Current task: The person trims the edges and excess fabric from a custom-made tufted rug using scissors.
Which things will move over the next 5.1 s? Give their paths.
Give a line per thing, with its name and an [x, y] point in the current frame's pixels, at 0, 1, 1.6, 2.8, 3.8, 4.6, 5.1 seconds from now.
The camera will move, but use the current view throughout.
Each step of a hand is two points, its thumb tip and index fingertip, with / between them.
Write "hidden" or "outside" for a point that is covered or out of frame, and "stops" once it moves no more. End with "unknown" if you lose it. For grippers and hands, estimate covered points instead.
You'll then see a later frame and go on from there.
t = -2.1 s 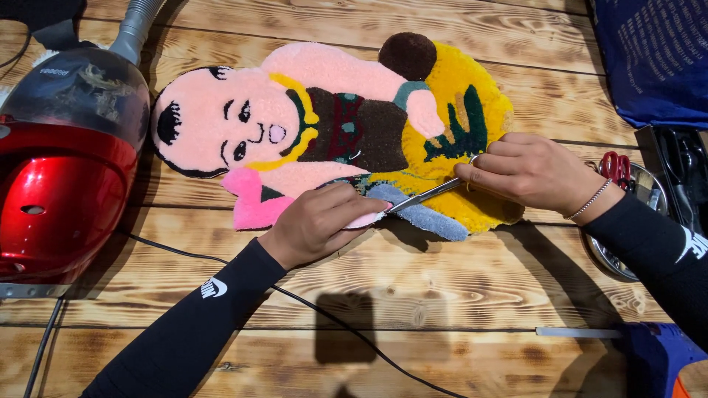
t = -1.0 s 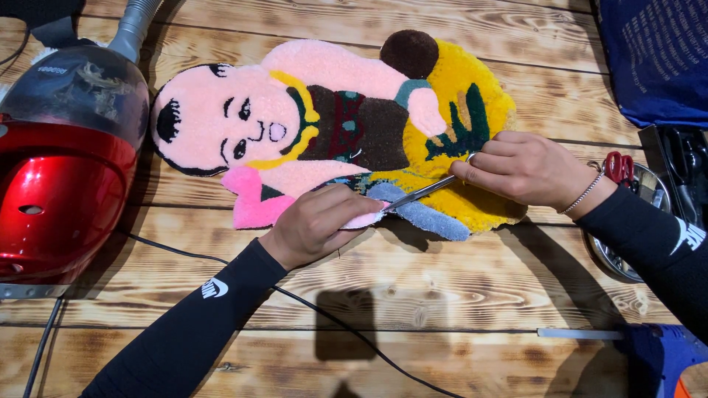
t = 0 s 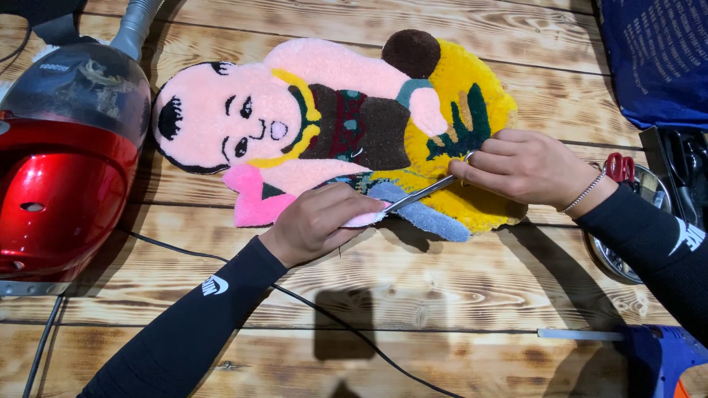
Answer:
right hand: [485, 175]/[451, 162] [489, 179]/[453, 163] [490, 179]/[454, 166] [484, 182]/[451, 167] [484, 180]/[450, 165] [479, 179]/[445, 163] [469, 179]/[442, 165]

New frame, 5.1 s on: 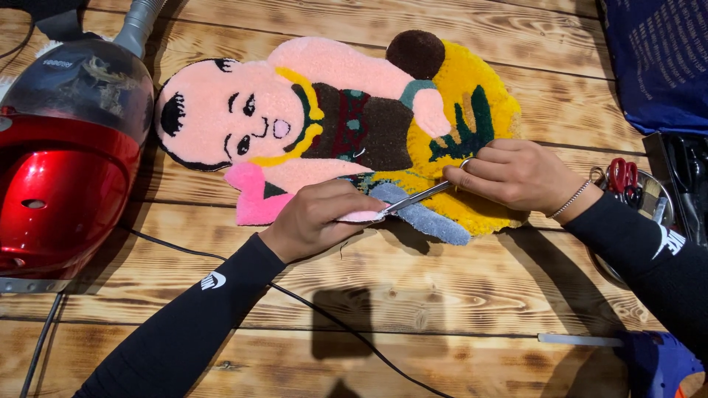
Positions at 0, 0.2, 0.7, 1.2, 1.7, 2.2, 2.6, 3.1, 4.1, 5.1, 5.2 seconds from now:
silver metal scissors: [427, 193] [426, 192] [429, 188] [426, 191] [425, 193] [424, 193] [423, 194] [421, 194] [420, 195] [414, 195] [409, 196]
left hand: [370, 228]/[383, 207] [369, 226]/[379, 204] [370, 225]/[381, 203] [367, 228]/[369, 209] [365, 228]/[367, 212] [364, 232]/[367, 213] [364, 231]/[366, 212] [365, 231]/[366, 213] [364, 231]/[368, 217] [348, 233]/[369, 214] [349, 234]/[359, 215]
right hand: [473, 181]/[446, 167] [467, 184]/[444, 169] [480, 174]/[449, 159] [475, 177]/[443, 163] [476, 183]/[445, 169] [473, 180]/[442, 166] [466, 185]/[440, 170] [462, 184]/[439, 169] [459, 186]/[437, 170] [456, 183]/[433, 168] [454, 184]/[430, 170]

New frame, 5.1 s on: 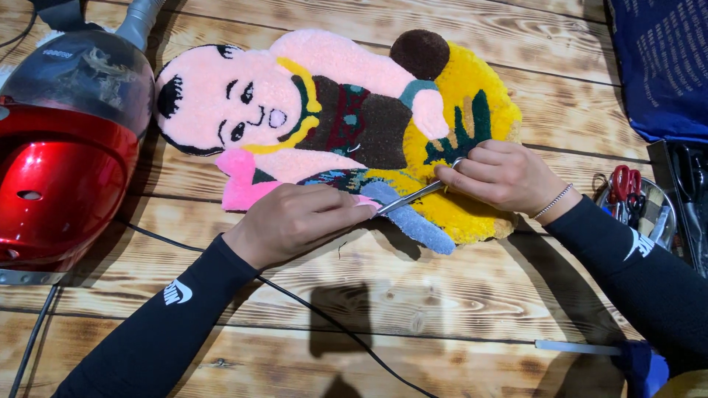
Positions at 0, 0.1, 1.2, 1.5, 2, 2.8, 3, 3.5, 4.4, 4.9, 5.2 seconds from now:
tufted rug of a child figure: [362, 128] [361, 127] [365, 128] [365, 127] [366, 127] [372, 142] [368, 144] [377, 140] [381, 134] stops
silver metal scissors: [418, 193] [414, 195] [408, 189] [409, 190] [413, 197] [451, 253] [433, 272] [414, 310] [396, 287] [390, 280] [390, 281]
left hand: [351, 230]/[373, 211] [352, 231]/[362, 211] [350, 210]/[352, 195] [350, 209]/[350, 195] [352, 209]/[354, 195] [329, 262]/[330, 265] [335, 231]/[353, 242] [376, 223]/[388, 227] [380, 218]/[392, 221] stops
right hand: [462, 183]/[439, 167] [459, 184]/[435, 169] [445, 195]/[428, 178] [443, 197]/[428, 181] [458, 212]/[437, 190] [453, 290]/[439, 292] [433, 313]/[420, 311] [403, 345]/[405, 367] [375, 323]/[372, 336] [357, 303]/[363, 324] [360, 300]/[364, 324]

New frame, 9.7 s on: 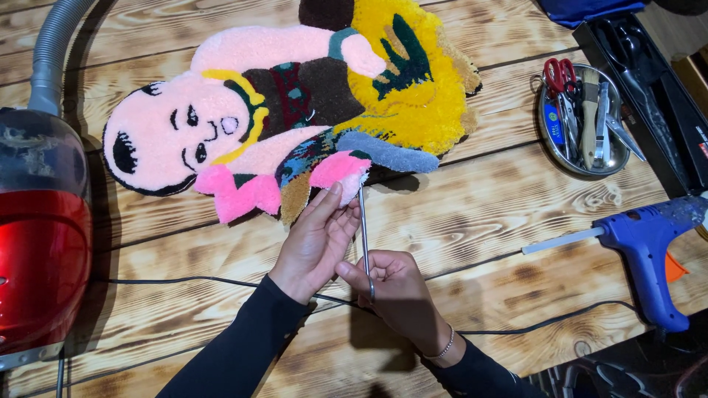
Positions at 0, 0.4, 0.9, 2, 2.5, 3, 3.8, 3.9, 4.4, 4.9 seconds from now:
right hand: [344, 269]/[358, 289] [343, 267]/[360, 290] [341, 269]/[356, 290] [338, 265]/[344, 287] [337, 263]/[347, 286] [337, 264]/[345, 289] [335, 259]/[343, 280] [339, 260]/[344, 280] [337, 259]/[347, 284] [336, 259]/[346, 278]

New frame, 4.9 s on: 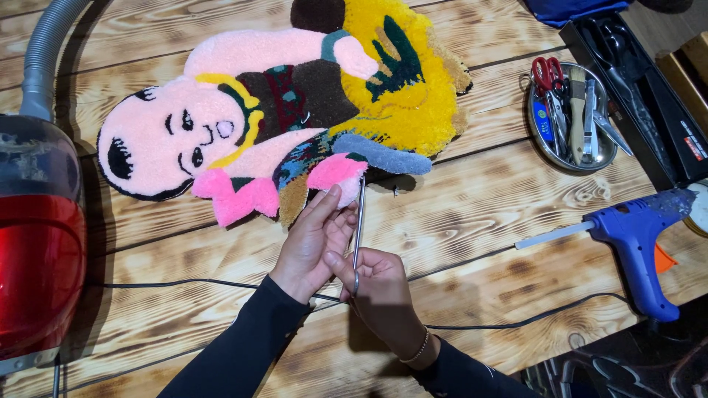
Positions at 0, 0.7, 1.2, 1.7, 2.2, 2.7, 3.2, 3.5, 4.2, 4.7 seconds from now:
tufted rug of a child figure: [304, 106] [304, 106] [302, 105] [295, 100] [298, 102] [294, 96] [298, 99] [291, 97] [284, 89] [284, 94]
silver metal scissors: [358, 234] [356, 236] [393, 212] [386, 176] [366, 90] [381, 139] [336, 153] [329, 134] [402, 85] [377, 169]
left hand: [333, 189]/[343, 189] [333, 188]/[344, 188] [331, 187]/[339, 188] [323, 170]/[332, 172] [337, 183]/[332, 170] [325, 177]/[338, 180] [335, 198]/[331, 192] [321, 184]/[292, 159] [325, 142]/[341, 109] [335, 141]/[344, 125]
right hand: [331, 260]/[341, 279] [330, 260]/[338, 283] [371, 241]/[379, 237] [390, 202]/[399, 199] [363, 132]/[368, 127] [368, 183]/[380, 177] [353, 175]/[350, 155] [352, 166]/[360, 155] [417, 137]/[420, 127] [378, 210]/[404, 202]

